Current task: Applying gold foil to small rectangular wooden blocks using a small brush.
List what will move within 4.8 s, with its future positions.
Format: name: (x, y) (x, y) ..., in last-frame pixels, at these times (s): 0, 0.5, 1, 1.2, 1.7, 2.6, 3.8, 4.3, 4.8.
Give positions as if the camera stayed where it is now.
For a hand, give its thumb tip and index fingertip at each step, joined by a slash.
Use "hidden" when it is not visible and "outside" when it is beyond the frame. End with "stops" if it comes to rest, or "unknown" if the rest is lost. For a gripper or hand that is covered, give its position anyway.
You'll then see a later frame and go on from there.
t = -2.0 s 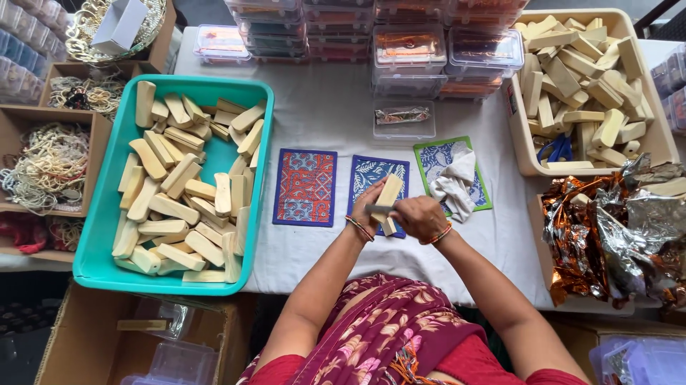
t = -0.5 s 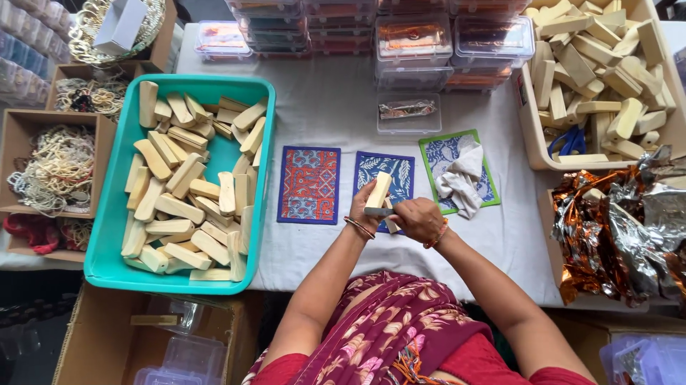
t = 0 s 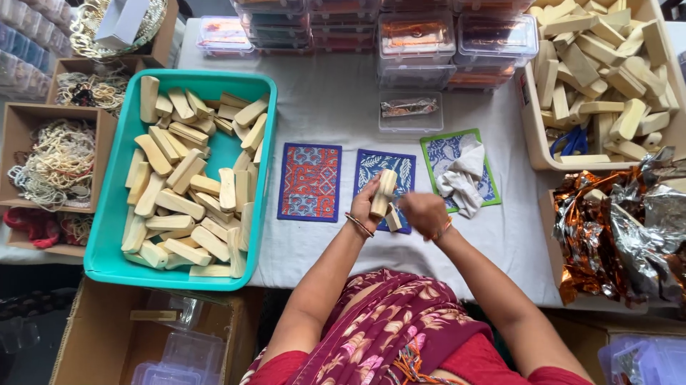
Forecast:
pale rectangular wooden block: (383, 194) (382, 196) (377, 194) (359, 195) (371, 206) (372, 208) (372, 201) (385, 195) (374, 193)
pale rectangular wooden block: (392, 219) (392, 219) (392, 219) (385, 204) (376, 200) (380, 206) (380, 201) (391, 197) (380, 191)
small flat metal knife: (394, 206) (403, 191) (403, 193) (385, 208) (379, 191) (393, 202) (396, 190) (398, 189) (380, 198)
left hand: (376, 182)/(384, 171) (368, 176)/(385, 177) (369, 182)/(376, 179) (350, 185)/(358, 182) (363, 186)/(367, 178) (371, 187)/(378, 182) (368, 186)/(374, 171) (393, 204)/(379, 172) (384, 205)/(366, 174)
right hand: (396, 200)/(406, 202) (400, 195)/(412, 198) (396, 197)/(407, 201) (386, 214)/(400, 209) (384, 205)/(389, 199) (393, 204)/(408, 208) (401, 201)/(410, 208) (408, 190)/(413, 197) (394, 197)/(401, 202)

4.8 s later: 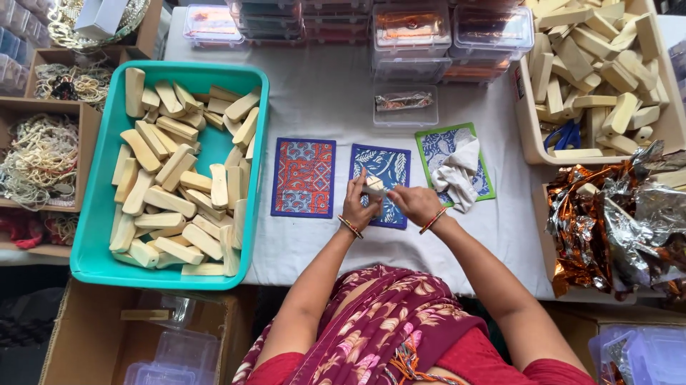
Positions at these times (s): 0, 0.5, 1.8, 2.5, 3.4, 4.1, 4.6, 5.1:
pale rectangular wooden block: (371, 187) (381, 195) (379, 191) (383, 190) (398, 195) (407, 194) (387, 196) (380, 186)
pale rectangular wooden block: (377, 185) (387, 195) (385, 193) (391, 191) (404, 199) (413, 197) (395, 197) (389, 187)
small flat metal knife: (377, 191) (387, 188) (401, 179) (404, 173) (410, 184) (416, 177) (403, 178) (377, 196)
left hand: (382, 199)/(362, 167) (389, 207)/(370, 163) (376, 197)/(376, 179) (374, 188)/(386, 178) (396, 207)/(395, 178) (400, 205)/(405, 179) (381, 196)/(389, 179) (370, 182)/(385, 178)
right hand: (391, 191)/(398, 195) (402, 189)/(408, 196) (401, 191)/(411, 199) (405, 189)/(419, 200) (426, 189)/(430, 198) (430, 185)/(433, 197) (415, 180)/(421, 191) (393, 194)/(408, 202)

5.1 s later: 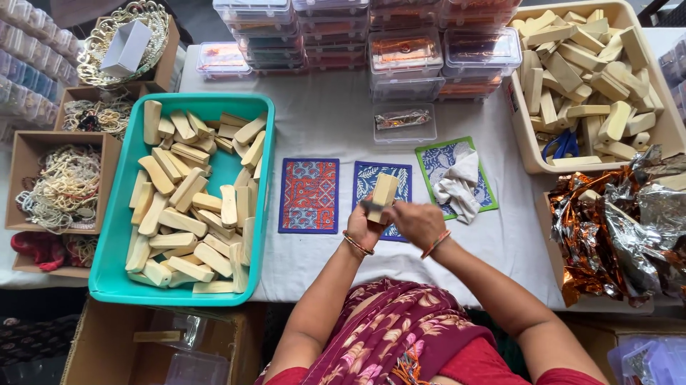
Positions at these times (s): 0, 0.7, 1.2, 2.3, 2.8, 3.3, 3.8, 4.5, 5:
pale rectangular wooden block: (378, 197) (378, 197) (378, 198) (362, 207) (364, 211) (361, 208) (365, 208) (374, 214) (363, 206)
pale rectangular wooden block: (387, 198) (386, 197) (386, 199) (370, 204) (373, 211) (369, 207) (373, 209) (381, 213) (372, 206)
small flat metal knife: (374, 206) (379, 218) (376, 217) (377, 207) (376, 201) (382, 201) (396, 190) (397, 196) (385, 205)
left hand: (368, 193)/(383, 189) (369, 195)/(388, 191) (369, 198)/(377, 183) (356, 202)/(351, 186) (358, 198)/(368, 183) (355, 195)/(367, 184) (360, 195)/(367, 181) (372, 200)/(381, 191) (355, 194)/(359, 178)
right hand: (388, 204)/(404, 211) (393, 207)/(407, 211) (391, 207)/(409, 210) (389, 211)/(396, 219) (381, 204)/(396, 207) (384, 208)/(389, 207) (392, 193)/(401, 199) (401, 198)/(403, 206) (393, 211)/(402, 215)

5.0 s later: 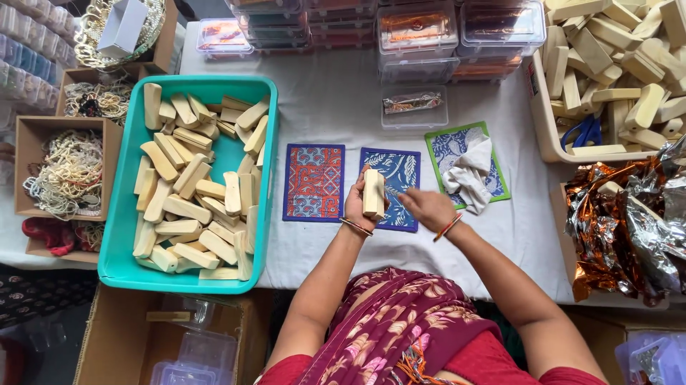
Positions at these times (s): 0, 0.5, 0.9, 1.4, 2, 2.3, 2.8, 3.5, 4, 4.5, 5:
pale rectangular wooden block: (371, 194) (381, 203) (382, 201) (376, 194) (378, 197) (379, 189) (383, 199) (388, 190) stops
pale rectangular wooden block: (379, 194) (386, 203) (387, 202) (383, 195) (392, 167) (375, 164) stops
small flat metal knife: (393, 192) (390, 199) (389, 178) (394, 187) (394, 192) (381, 198) (378, 209) (389, 201) (381, 205) (380, 213) (410, 174)
left hand: (363, 181)/(367, 164) (346, 178)/(383, 172) (342, 176)/(381, 177) (368, 180)/(381, 172) (366, 183)/(376, 179) (370, 175)/(377, 176) (364, 179)/(383, 175) (382, 178)/(389, 172) stops
right hand: (401, 199)/(411, 203) (394, 195)/(410, 200) (398, 187)/(410, 194) (403, 199)/(404, 205) (395, 198)/(409, 202) (394, 202)/(404, 204) (391, 208)/(404, 210) (399, 204)/(405, 196) (398, 201)/(407, 202) (397, 206)/(406, 204) (414, 187)/(423, 193)

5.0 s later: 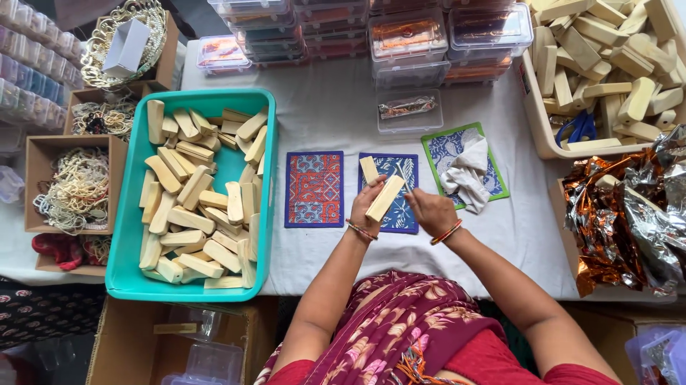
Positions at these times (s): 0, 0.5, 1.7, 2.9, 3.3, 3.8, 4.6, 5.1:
pale rectangular wooden block: (385, 198) (420, 196) (392, 200) (392, 200) (392, 200) (392, 200) (384, 204) (378, 201)
pale rectangular wooden block: (369, 170) (384, 181) (378, 195) (377, 199) (378, 201) (375, 197) (380, 203) (374, 201)
small flat metal knife: (403, 179) (412, 191) (404, 179) (387, 199) (382, 211) (389, 199) (402, 205) (383, 207)
left hand: (379, 185)/(385, 176) (382, 191)/(367, 160) (375, 184)/(380, 169) (371, 183)/(383, 182) (370, 180)/(383, 175) (370, 182)/(376, 169) (377, 189)/(381, 186) (368, 185)/(376, 176)
right hand: (408, 191)/(417, 197) (424, 196)/(424, 202) (404, 196)/(404, 198) (392, 200)/(402, 203) (390, 206)/(400, 207) (393, 202)/(403, 203) (392, 210)/(406, 202) (394, 212)/(405, 213)

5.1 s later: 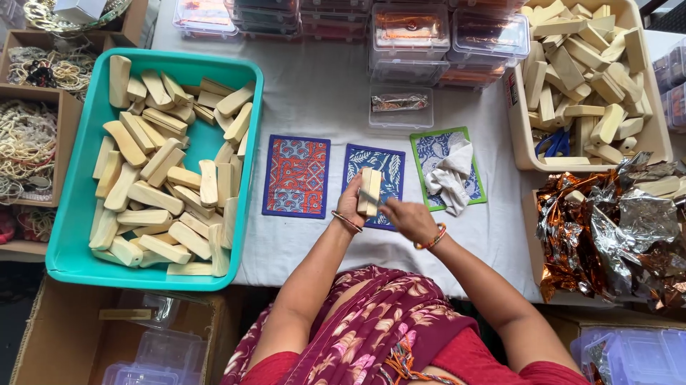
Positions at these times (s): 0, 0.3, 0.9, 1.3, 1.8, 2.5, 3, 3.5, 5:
pale rectangular wooden block: (374, 192) (374, 195) (371, 203) (370, 198) (367, 191) (375, 196) (373, 194) (388, 209) (395, 205)
small flat metal knife: (373, 199) (370, 203) (382, 188) (381, 199) (362, 197) (385, 177) (383, 190) (395, 186) (422, 186)
left hand: (359, 174)/(367, 167) (341, 172)/(367, 169) (338, 173)/(372, 180) (339, 172)/(368, 175) (359, 177)/(363, 165) (368, 182)/(375, 166) (365, 176)/(377, 176) (374, 195)/(361, 173) (367, 190)/(370, 184)
right hand: (384, 204)/(394, 206) (383, 200)/(391, 204) (381, 203)/(395, 205) (383, 203)/(390, 201) (378, 199)/(385, 201) (390, 198)/(392, 201) (386, 204)/(397, 207) (404, 199)/(411, 204) (388, 213)/(405, 193)

